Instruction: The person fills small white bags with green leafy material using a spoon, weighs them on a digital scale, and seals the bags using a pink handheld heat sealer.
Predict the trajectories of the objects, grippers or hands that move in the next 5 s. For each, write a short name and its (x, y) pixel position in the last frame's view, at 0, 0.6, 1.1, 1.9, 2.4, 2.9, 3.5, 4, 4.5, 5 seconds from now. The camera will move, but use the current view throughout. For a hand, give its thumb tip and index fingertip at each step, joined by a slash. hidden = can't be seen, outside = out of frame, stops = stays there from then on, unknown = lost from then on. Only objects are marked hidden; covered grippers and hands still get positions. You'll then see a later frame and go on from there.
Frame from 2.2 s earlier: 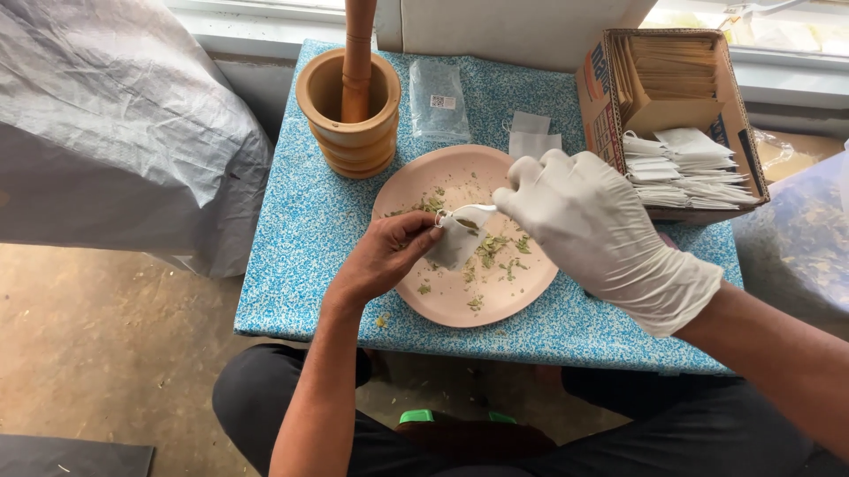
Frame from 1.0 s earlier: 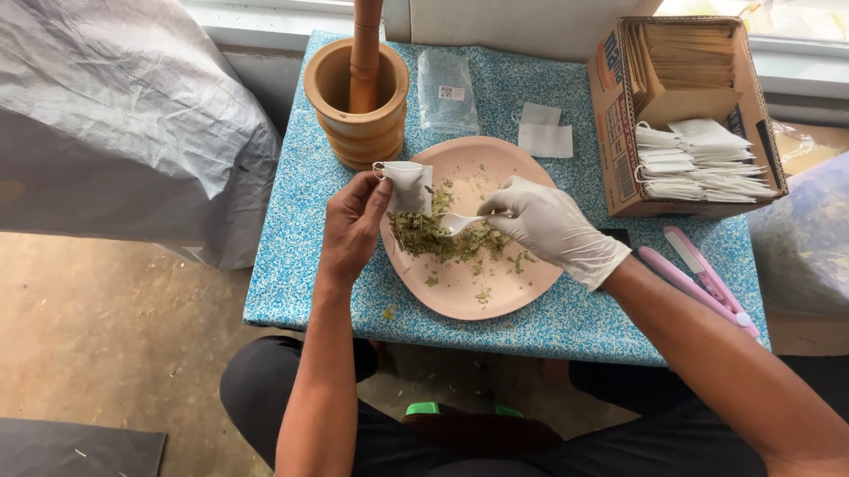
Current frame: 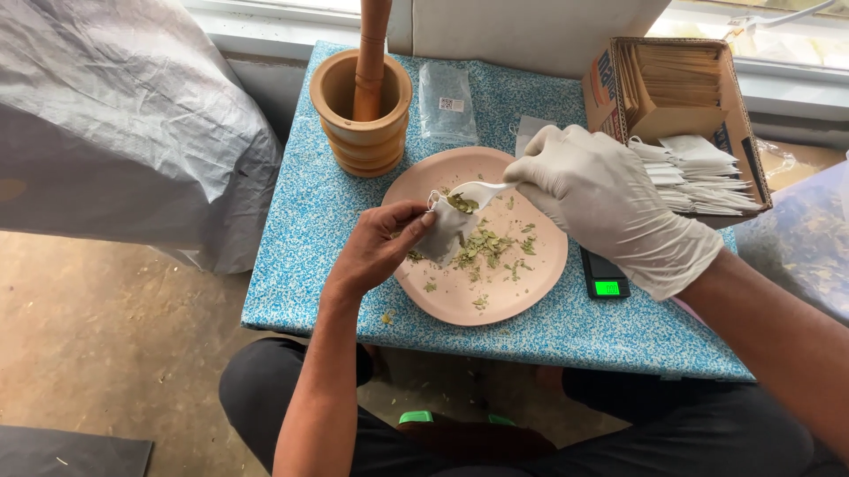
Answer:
small white tea bag: (447, 231) (438, 191) (494, 207) (518, 209) (605, 245) (617, 252) (617, 252) (617, 252) (596, 232) (591, 227)
white plastic spoon: (494, 189) (513, 228) (517, 251) stops
left hand: (434, 219)/(445, 213) (415, 188)/(428, 181) (479, 203)/(484, 203) (483, 231)/(483, 188) (403, 231)/(381, 192) (389, 235)/(371, 199) (384, 200)/(371, 205) (426, 174)/(409, 190) (451, 192)/(451, 195) (578, 233)/(586, 206)
right hand: (522, 181)/(523, 185) (526, 234)/(526, 224) (495, 208)/(496, 204) (535, 225)/(539, 213) (620, 258)/(627, 255) (757, 224)/(750, 205) (698, 230)/(698, 224) (628, 249)/(643, 231) (600, 240)/(608, 229) (599, 221)/(602, 219)

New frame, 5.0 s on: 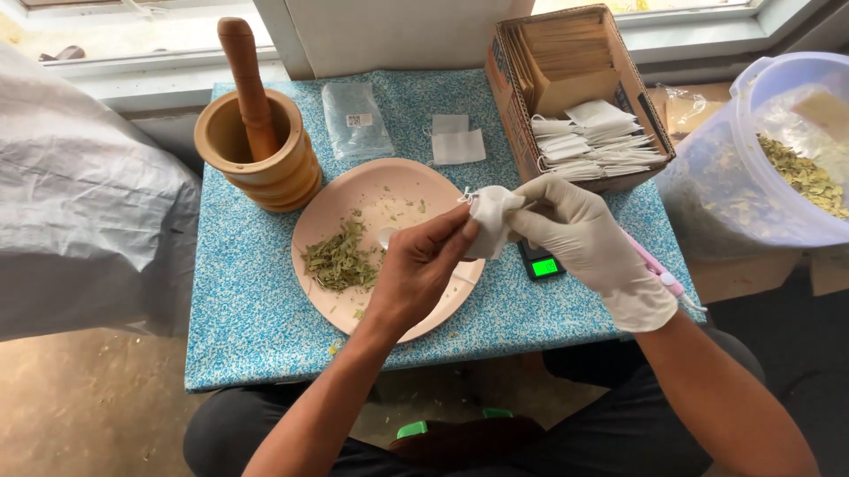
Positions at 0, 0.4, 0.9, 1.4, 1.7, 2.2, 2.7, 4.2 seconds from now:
small white tea bag: (490, 220) (464, 214) (439, 213) (456, 215) (437, 219) (446, 221) (446, 223) (445, 234)
pink handheld heat sealer: (645, 260) (645, 260) (615, 241) (558, 219) (480, 209) (474, 202) (473, 204) (478, 210)
left hand: (475, 230)/(482, 199) (448, 230)/(458, 218) (425, 227)/(439, 207) (445, 230)/(435, 178) (432, 227)/(424, 176) (431, 225)/(441, 204) (422, 219)/(434, 201) (439, 251)/(446, 244)
right hand: (502, 210)/(507, 207) (504, 209)/(500, 196) (599, 264)/(625, 234) (556, 245)/(547, 210) (486, 233)/(475, 199) (480, 223)/(465, 198) (479, 224)/(464, 198) (484, 230)/(460, 217)

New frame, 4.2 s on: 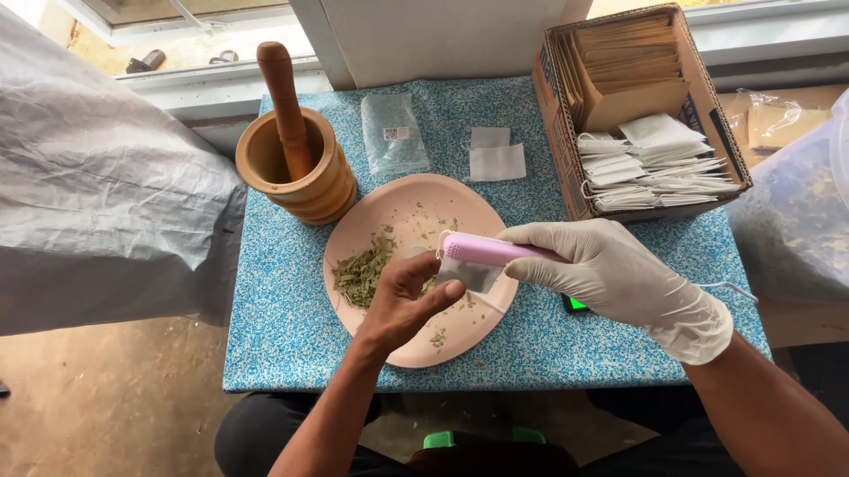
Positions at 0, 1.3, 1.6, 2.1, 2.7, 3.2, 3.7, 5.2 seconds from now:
small white tea bag: (468, 269) (466, 269) (464, 271) (468, 271) (474, 267) (483, 280) (490, 287) (485, 277)
pink handheld heat sealer: (501, 252) (495, 248) (492, 250) (499, 255) (505, 248) (517, 263) (529, 276) (548, 283)
left hand: (461, 287)/(470, 276) (461, 274)/(467, 274) (460, 272)/(464, 278) (464, 276)/(468, 270) (473, 285)/(476, 273) (489, 301)/(492, 289) (491, 305)/(497, 295) (476, 282)/(493, 282)
right hand: (508, 270)/(485, 250) (500, 266)/(494, 226) (499, 270)/(492, 229) (500, 267)/(489, 240) (501, 265)/(493, 246) (515, 277)/(509, 248) (527, 289)/(518, 256) (546, 299)/(540, 253)

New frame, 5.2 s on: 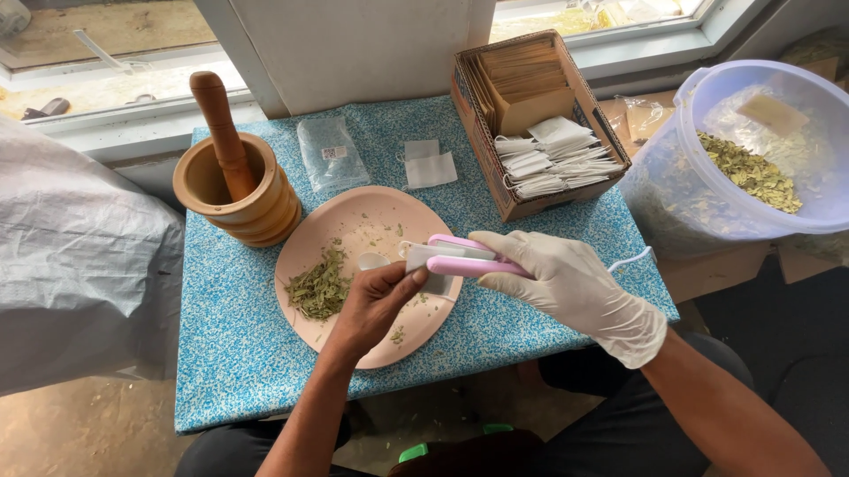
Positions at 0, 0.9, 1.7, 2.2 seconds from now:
small white tea bag: (430, 268) (384, 244) (415, 262) (513, 124)
pink handheld heat sealer: (483, 260) (584, 244) stops
left hand: (422, 273)/(438, 272) (372, 255)/(395, 253) (409, 273)/(420, 261) (331, 256)/(332, 237)
right hand: (484, 275)/(473, 237) (575, 263)/(591, 235) (420, 251)/(413, 251) (523, 109)/(511, 112)

